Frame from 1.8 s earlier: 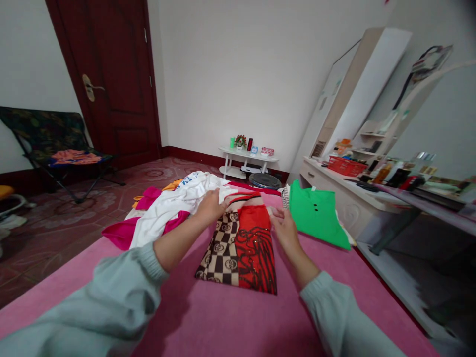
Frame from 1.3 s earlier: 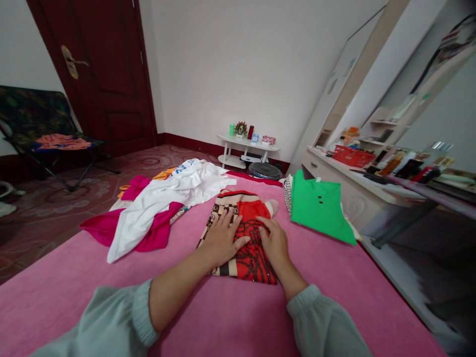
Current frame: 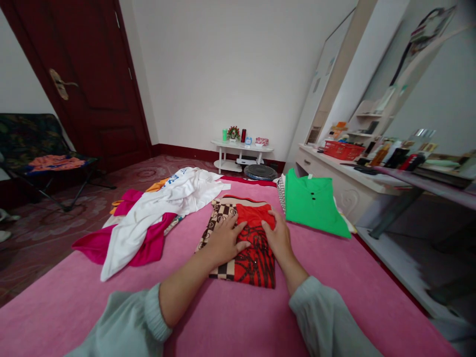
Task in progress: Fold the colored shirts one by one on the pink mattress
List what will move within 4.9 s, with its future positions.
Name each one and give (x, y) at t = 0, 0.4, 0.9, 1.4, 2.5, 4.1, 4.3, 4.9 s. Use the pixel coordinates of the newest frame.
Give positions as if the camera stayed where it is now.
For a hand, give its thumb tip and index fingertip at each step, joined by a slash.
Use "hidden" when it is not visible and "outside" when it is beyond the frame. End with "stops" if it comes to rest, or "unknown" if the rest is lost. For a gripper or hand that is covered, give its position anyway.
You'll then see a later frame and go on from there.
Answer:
red and brown checkered shirt: (242, 241) (242, 240) (240, 241) (232, 240) (217, 200) (228, 267) (232, 267) (237, 263)
left hand: (248, 240)/(245, 221) (250, 243)/(244, 220) (250, 243)/(243, 219) (211, 255)/(205, 236) (186, 246)/(195, 238) unknown
right hand: (266, 221)/(268, 212) (263, 216)/(258, 210) (249, 217)/(252, 206) (218, 208)/(223, 208) (233, 179)/(231, 174) (224, 284)/(216, 265) (234, 269)/(226, 253) (269, 227)/(269, 220)

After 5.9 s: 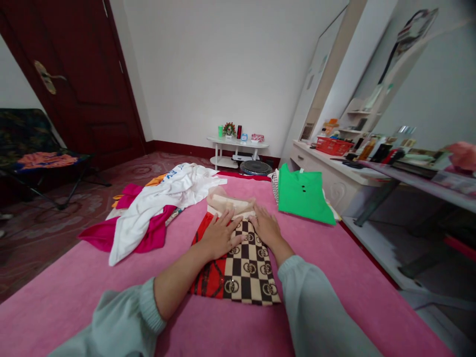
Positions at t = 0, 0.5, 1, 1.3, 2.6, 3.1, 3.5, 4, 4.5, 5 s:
red and brown checkered shirt: (235, 248) (226, 253) (224, 255) (230, 255) hidden (301, 189) (305, 191) (297, 185) (297, 191) (298, 192)
left hand: (243, 237)/(242, 218) (217, 218)/(218, 215) (210, 256)/(201, 251) (221, 242)/(221, 239) (210, 221)/(214, 221) stops
right hand: (252, 216)/(253, 204) (257, 231)/(259, 220) (258, 243)/(267, 246) (252, 235)/(255, 237) unknown

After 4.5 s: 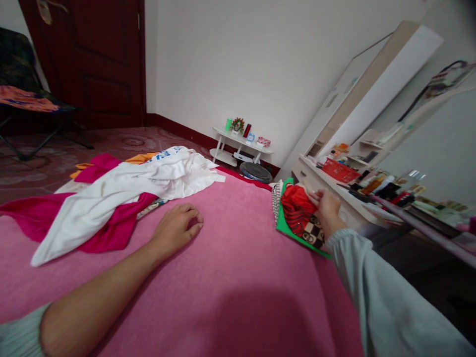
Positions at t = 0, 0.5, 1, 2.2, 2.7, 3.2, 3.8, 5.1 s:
red and brown checkered shirt: (303, 213) (306, 215) (308, 216) (309, 210) (306, 212) (309, 216) (316, 226) (316, 226)
white T-shirt with blue lettering: (135, 184) (135, 184) (135, 184) (135, 184) (135, 184) (135, 184) (135, 184) (146, 182)
left hand: (199, 224)/(200, 225) (199, 224)/(199, 225) (199, 224)/(199, 225) (199, 224)/(200, 224) (200, 224)/(199, 225) (199, 224)/(199, 225) (193, 226)/(196, 224) (130, 186)/(138, 186)
right hand: (324, 186)/(317, 187) (324, 248)/(321, 233) (337, 236)/(330, 230) (283, 206)/(284, 199) (331, 215)/(338, 213) unknown

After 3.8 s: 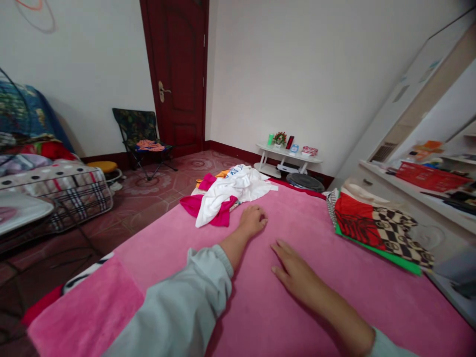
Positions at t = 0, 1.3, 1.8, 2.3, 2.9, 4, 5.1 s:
white T-shirt with blue lettering: (232, 188) (239, 188) (273, 227) (307, 237) (308, 236) (296, 258) (459, 310)
left hand: (265, 219)/(266, 219) (232, 191)/(233, 191) (323, 230)/(327, 227) (265, 212)/(270, 210) (263, 208)/(266, 205) (248, 202)/(250, 197) outside
right hand: (276, 267)/(272, 246) (270, 258)/(267, 245) (307, 241)/(309, 224) (386, 255)/(390, 246) (290, 274)/(290, 277) (370, 258)/(370, 262) unknown

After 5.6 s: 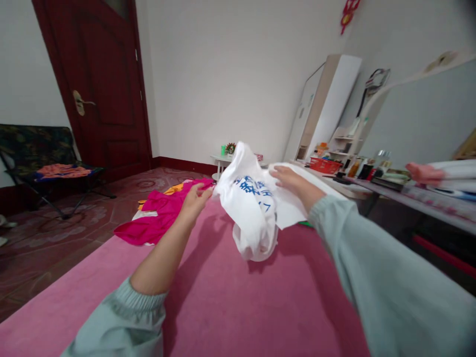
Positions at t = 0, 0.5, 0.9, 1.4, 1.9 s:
white T-shirt with blue lettering: (251, 202) (252, 216) (252, 212) (257, 211) (251, 219)
left hand: (214, 187)/(209, 183) (245, 240)/(232, 247) (248, 228)/(247, 213) (219, 197)/(217, 197) (201, 201)/(201, 196)
right hand: (268, 169)/(270, 167) (263, 232)/(271, 247) (253, 236)/(258, 236) (303, 214)/(309, 210) (303, 214)/(308, 208)

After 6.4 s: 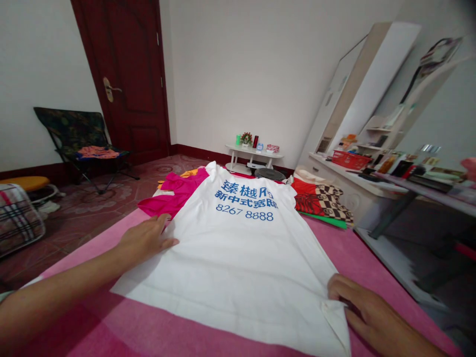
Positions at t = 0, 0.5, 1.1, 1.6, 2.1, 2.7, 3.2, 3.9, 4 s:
white T-shirt with blue lettering: (239, 243) (242, 246) (244, 250) (238, 248) (236, 247) (230, 239) (231, 241) stops

